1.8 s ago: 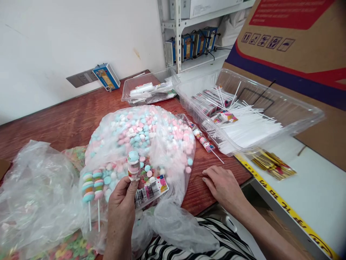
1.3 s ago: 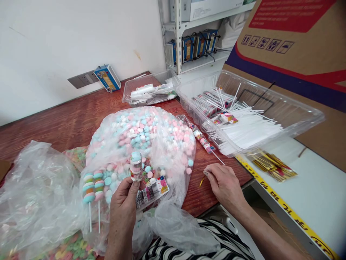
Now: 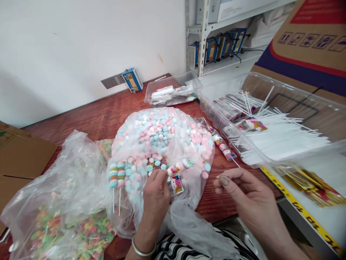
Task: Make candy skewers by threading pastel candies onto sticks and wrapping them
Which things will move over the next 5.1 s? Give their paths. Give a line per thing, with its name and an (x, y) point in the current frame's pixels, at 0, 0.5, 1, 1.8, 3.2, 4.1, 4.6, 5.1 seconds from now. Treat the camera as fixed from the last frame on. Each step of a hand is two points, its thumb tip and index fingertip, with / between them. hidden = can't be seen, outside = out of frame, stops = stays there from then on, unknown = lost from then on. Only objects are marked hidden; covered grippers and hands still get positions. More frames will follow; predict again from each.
wrapped pastel candy skewer: (180, 167) (180, 161) (174, 158) (172, 159) (172, 170) hidden hidden hidden
clear printed candy wrapper: hidden hidden hidden hidden hidden (161, 190) (165, 171) (156, 169)
gold twist tie: (219, 177) (172, 172) (172, 171) (170, 173) hidden hidden hidden hidden
left hand: (165, 176)/(171, 176) (169, 175)/(172, 171) (171, 170)/(172, 169) (169, 170)/(172, 172) (130, 199)/(175, 184) unknown
right hand: (220, 179)/(220, 181) (179, 172)/(179, 175) (175, 171)/(178, 174) (170, 172)/(173, 169) (174, 176)/(177, 180) (176, 180)/(174, 181) (168, 167)/(167, 171) (166, 166)/(171, 172)

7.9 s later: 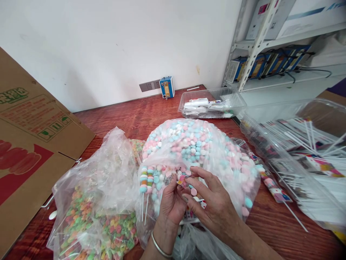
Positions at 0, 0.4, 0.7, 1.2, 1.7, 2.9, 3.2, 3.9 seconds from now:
clear printed candy wrapper: (181, 181) (179, 181) (176, 181) (172, 184) (175, 180) (183, 181) (182, 182) (98, 211)
left hand: (179, 175)/(178, 176) (176, 176)/(177, 175) (171, 174)/(172, 175) (169, 179)/(167, 180) (172, 177)/(169, 178) (182, 177)/(180, 178) (176, 175)/(176, 179) (92, 211)/(87, 217)
right hand: (189, 193)/(186, 181) (187, 192)/(185, 186) (191, 198)/(185, 188) (186, 192)/(181, 189) (192, 186)/(193, 181) (197, 186)/(191, 188) (193, 195)/(189, 185) (146, 210)/(148, 217)

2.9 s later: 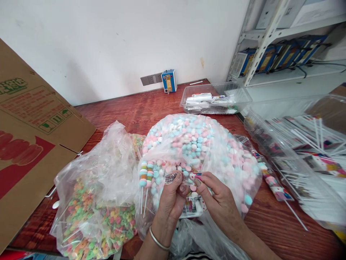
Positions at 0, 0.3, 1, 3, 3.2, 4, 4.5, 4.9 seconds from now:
pastel candy skewer with blue ends: (143, 175) (143, 175) (144, 175) hidden (204, 190) (192, 191) (191, 190) (191, 188)
clear printed candy wrapper: (183, 177) (182, 178) (97, 204) (166, 179) (167, 178) (168, 172) (171, 169) (173, 169)
left hand: (181, 173)/(180, 174) (176, 170)/(176, 174) (91, 203)/(87, 208) (164, 172)/(162, 174) (165, 172)/(163, 173) (172, 160)/(173, 165) (174, 161)/(178, 162) (177, 162)/(181, 162)
right hand: (196, 182)/(191, 184) (192, 191)/(188, 181) (146, 204)/(147, 210) unknown

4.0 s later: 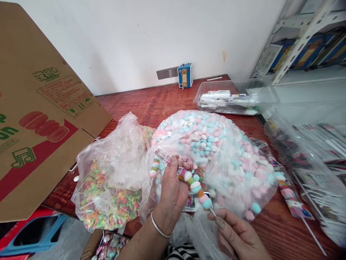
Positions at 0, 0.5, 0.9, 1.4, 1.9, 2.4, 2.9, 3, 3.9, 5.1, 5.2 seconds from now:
pastel candy skewer with blue ends: (195, 187) (194, 186) (195, 184) (195, 180) stops
clear printed candy wrapper: (173, 165) (177, 163) (179, 163) (182, 160) (184, 163) (185, 162) (185, 166) (189, 167) (187, 163) (187, 169) (186, 168)
left hand: (178, 155)/(180, 160) (181, 155)/(184, 157) (184, 158)/(188, 158) (185, 157)/(192, 165) (191, 163)/(196, 168) (190, 162)/(189, 160) (184, 159)/(192, 167) (188, 162)/(197, 168) (186, 160)/(192, 164) (181, 154)/(186, 159) (181, 152)/(186, 157)
right hand: (216, 220)/(208, 223) (215, 210)/(211, 218) (210, 208)/(206, 209) (211, 197)/(207, 213) (210, 201)/(207, 201) (214, 192)/(210, 205) (209, 199)/(206, 208) (208, 202)/(205, 207) (210, 194)/(208, 203) (213, 204)/(209, 200) (213, 202)/(210, 207)

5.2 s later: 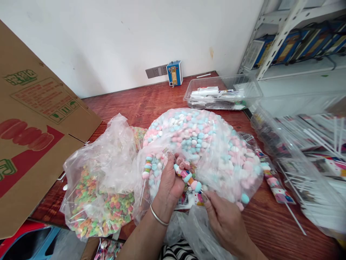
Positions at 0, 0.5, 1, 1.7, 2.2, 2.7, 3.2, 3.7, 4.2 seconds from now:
pastel candy skewer with blue ends: (188, 177) (187, 176) (186, 175) (184, 168) (185, 167) (188, 166) (182, 168) (183, 165) (193, 156)
clear printed candy wrapper: (177, 167) (178, 164) (177, 159) (177, 159) (179, 161) (182, 160) (177, 161) (182, 163) (193, 156)
left hand: (171, 152)/(177, 156) (175, 151)/(181, 157) (171, 151)/(180, 155) (176, 151)/(181, 150) (191, 155)/(191, 160) (187, 158)/(197, 161) (178, 151)/(181, 148) (184, 154)/(188, 153) (202, 167)/(206, 165)
right hand: (204, 198)/(201, 202) (200, 196)/(198, 198) (201, 191)/(200, 202) (201, 188)/(197, 198) (205, 189)/(202, 184) (204, 182)/(200, 192) (200, 189)/(195, 198) (201, 189)/(196, 191) (204, 183)/(199, 187)

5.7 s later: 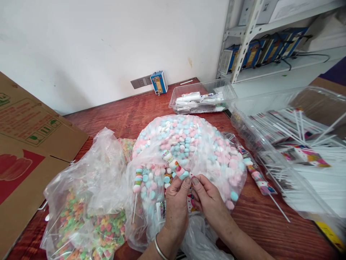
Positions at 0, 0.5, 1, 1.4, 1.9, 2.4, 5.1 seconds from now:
pastel candy skewer with blue ends: (176, 167) (181, 172) (190, 180) (211, 228) (223, 201) (221, 188) hidden
clear printed candy wrapper: (176, 167) (181, 172) (189, 179) (211, 226) (224, 201) (223, 188) hidden
gold twist tie: hidden hidden hidden hidden (234, 211) (208, 193) hidden
left hand: (190, 178)/(192, 175) (193, 182)/(194, 180) (202, 202)/(199, 198) (216, 253)/(219, 247) (202, 202)/(208, 209) (202, 196)/(209, 189) unknown
right hand: (192, 179)/(193, 189) (193, 183)/(193, 193) (221, 209)/(215, 210) (257, 254)/(252, 246) (243, 228)/(237, 228) (209, 196)/(208, 199) unknown

